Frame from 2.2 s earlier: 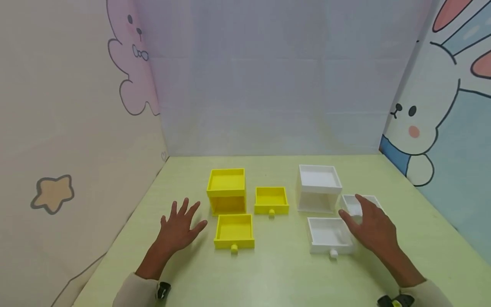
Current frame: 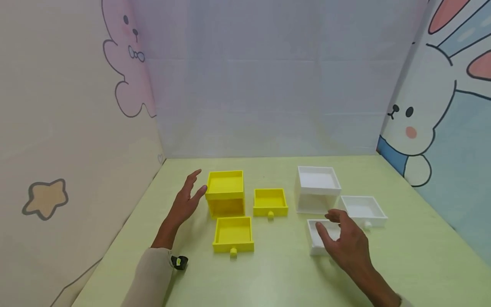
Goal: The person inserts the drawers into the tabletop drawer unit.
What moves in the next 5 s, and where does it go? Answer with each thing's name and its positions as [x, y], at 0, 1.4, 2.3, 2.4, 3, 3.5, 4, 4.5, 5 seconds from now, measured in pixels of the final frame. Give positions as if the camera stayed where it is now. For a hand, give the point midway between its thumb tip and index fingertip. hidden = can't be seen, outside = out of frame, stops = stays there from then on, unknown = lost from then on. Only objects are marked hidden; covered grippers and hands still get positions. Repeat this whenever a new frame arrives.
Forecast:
right hand: [322, 219] [274, 250] [252, 264] [251, 263] [240, 265] [231, 262] [228, 259] [230, 253] [231, 252]

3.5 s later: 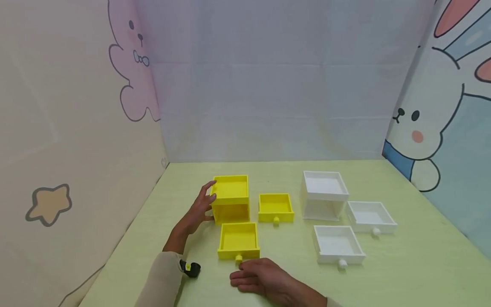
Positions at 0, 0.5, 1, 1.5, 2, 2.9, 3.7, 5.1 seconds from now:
yellow drawer with knob: [239, 240] [239, 240] [239, 240] [238, 241] [236, 240] [233, 236] [231, 232] [231, 227]
right hand: [237, 269] [234, 266] [236, 260] [236, 259] [233, 259] [229, 255] [227, 250] [227, 243]

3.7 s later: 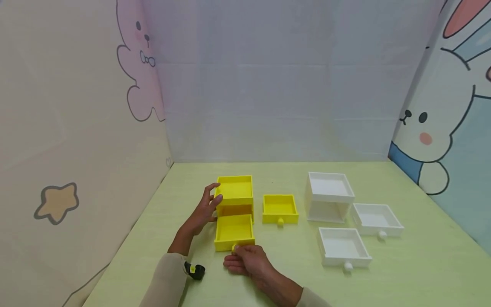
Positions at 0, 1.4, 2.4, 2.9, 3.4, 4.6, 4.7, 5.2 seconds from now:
yellow drawer with knob: [235, 233] [235, 227] [237, 225] [237, 224] [237, 220] [237, 215] stops
right hand: [231, 251] [231, 244] [234, 242] [235, 240] [237, 236] [235, 231] [235, 230] [236, 227]

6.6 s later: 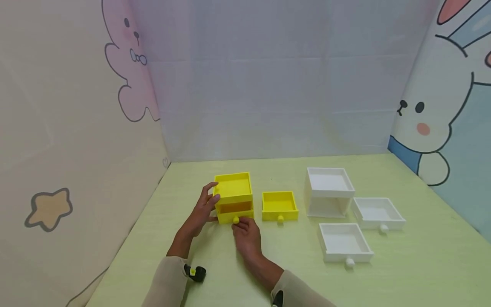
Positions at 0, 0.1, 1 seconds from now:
right hand: [234, 223] [235, 223] [249, 222]

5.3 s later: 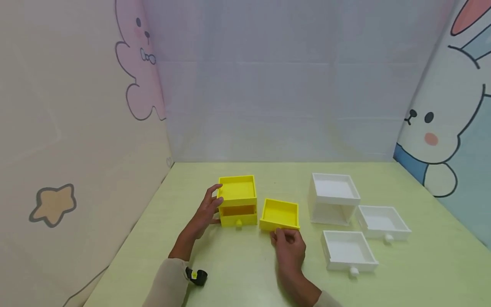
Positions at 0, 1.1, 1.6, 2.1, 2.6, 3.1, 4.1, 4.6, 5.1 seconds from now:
yellow drawer with knob: [280, 216] [278, 224] [274, 226] [267, 227] [265, 229] [256, 229] [242, 229] [238, 226] [236, 224]
right hand: [278, 230] [276, 238] [274, 242] [267, 241] [264, 241] [255, 242] [240, 243] [236, 242] [234, 240]

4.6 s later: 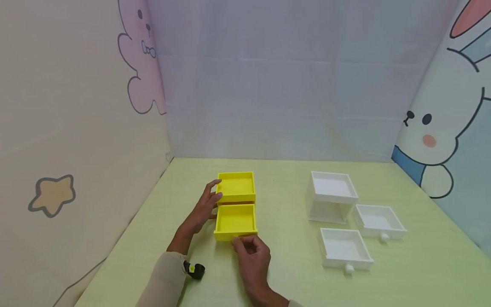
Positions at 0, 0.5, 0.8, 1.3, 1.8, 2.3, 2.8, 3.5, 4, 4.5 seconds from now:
yellow drawer with knob: [236, 223] [234, 220] [235, 220] [237, 216] [237, 215] [237, 214] [236, 212] [236, 209] stops
right hand: [233, 238] [232, 236] [233, 235] [234, 232] [236, 231] [236, 230] [235, 227] [234, 223] [236, 221] [235, 218]

